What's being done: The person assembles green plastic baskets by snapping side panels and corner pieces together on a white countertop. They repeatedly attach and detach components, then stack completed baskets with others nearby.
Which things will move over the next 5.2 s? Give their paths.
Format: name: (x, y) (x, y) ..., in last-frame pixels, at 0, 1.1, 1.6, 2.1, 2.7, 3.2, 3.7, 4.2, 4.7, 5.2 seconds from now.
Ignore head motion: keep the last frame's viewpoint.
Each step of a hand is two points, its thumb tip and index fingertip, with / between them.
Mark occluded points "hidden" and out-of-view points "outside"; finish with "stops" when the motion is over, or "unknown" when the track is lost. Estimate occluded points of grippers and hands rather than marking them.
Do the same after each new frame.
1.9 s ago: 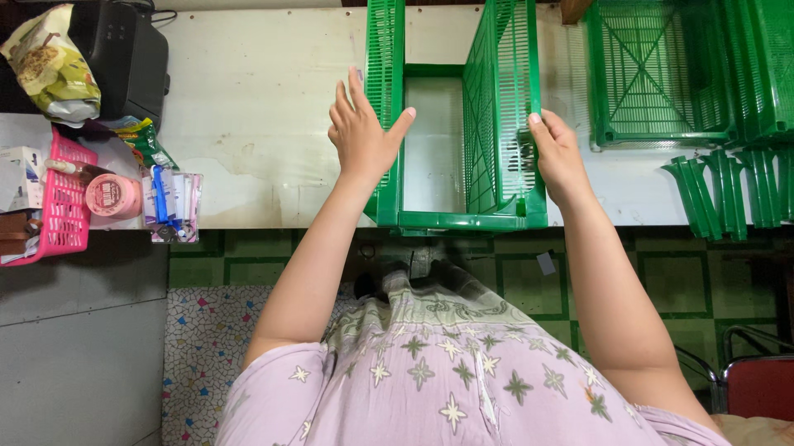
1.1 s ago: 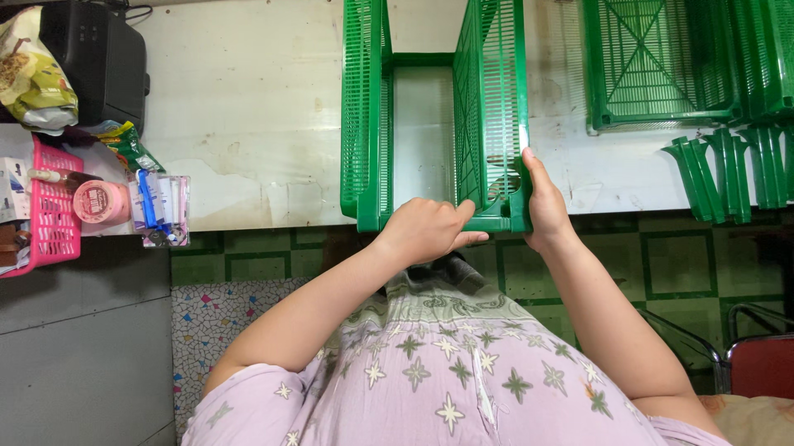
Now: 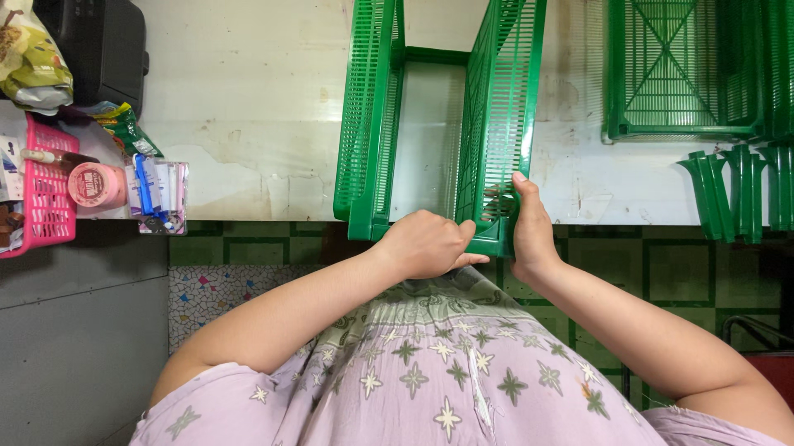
green two-tier basket rack: (439, 124) (446, 117) (447, 109) (445, 104) (462, 98) (470, 107) (462, 121) (456, 116) (447, 126) (445, 121)
left hand: (481, 261)/(448, 241) (354, 184)/(344, 127) (370, 229)/(367, 179) (384, 216)/(378, 192) (386, 198)/(354, 150) (383, 189)/(350, 146) (351, 166)/(328, 132) (345, 155)/(322, 130) (336, 178)/(304, 111) (533, 239)/(494, 195)
right hand: (522, 175)/(496, 183) (520, 203)/(508, 197) (491, 230)/(490, 228) (479, 228)/(481, 225) (516, 207)/(512, 200) (559, 191)/(552, 173) (600, 141)/(574, 147) (597, 120)/(567, 121) (646, 106)/(616, 70) (654, 112)/(613, 48)

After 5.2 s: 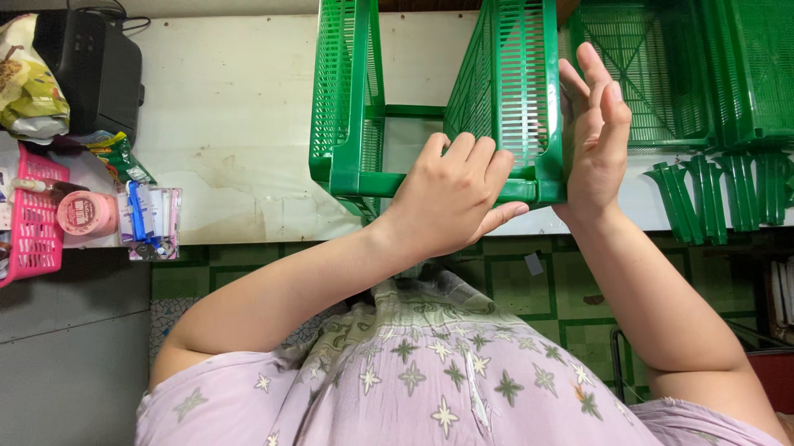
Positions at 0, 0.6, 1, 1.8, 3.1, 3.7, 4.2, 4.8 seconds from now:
green two-tier basket rack: (440, 105) (435, 108) (430, 109) (423, 104) (439, 99) (425, 95) (408, 92) (417, 95)
left hand: (521, 208)/(485, 171) (526, 218)/(484, 191) (524, 222)/(486, 199) (509, 206)/(467, 187) (334, 167)/(329, 154) (286, 166)/(301, 163) (280, 160)/(301, 158) (304, 167)/(300, 148)
right hand: (617, 89)/(582, 43) (613, 97)/(555, 43) (592, 107)/(556, 50) (580, 139)/(568, 77) (501, 199)/(468, 162) (434, 180)/(398, 148) (408, 175)/(374, 144) (413, 172)/(390, 144)

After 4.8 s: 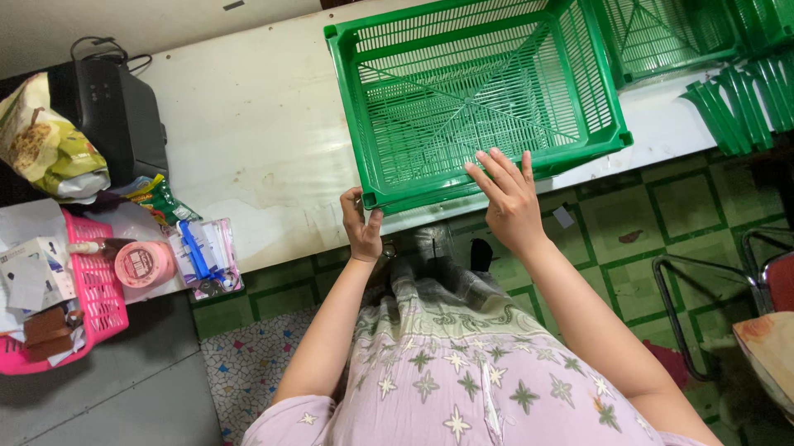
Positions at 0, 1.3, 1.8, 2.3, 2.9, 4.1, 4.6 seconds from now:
green two-tier basket rack: (471, 105) (428, 81) stops
green plastic corner post: (710, 120) (710, 120) (710, 120) (710, 120) (710, 120) (653, 126) (680, 92)
left hand: (379, 209)/(364, 189) (646, 220)/(623, 169) (698, 169)/(673, 125) (715, 153)/(689, 118) (707, 168)/(677, 144) (775, 208)/(755, 172) (760, 202)/(734, 168)
right hand: (496, 186)/(469, 165) (717, 230)/(747, 198) (730, 176)/(757, 144) (722, 153)/(741, 122) (697, 148)/(714, 120) outside/(789, 91) outside

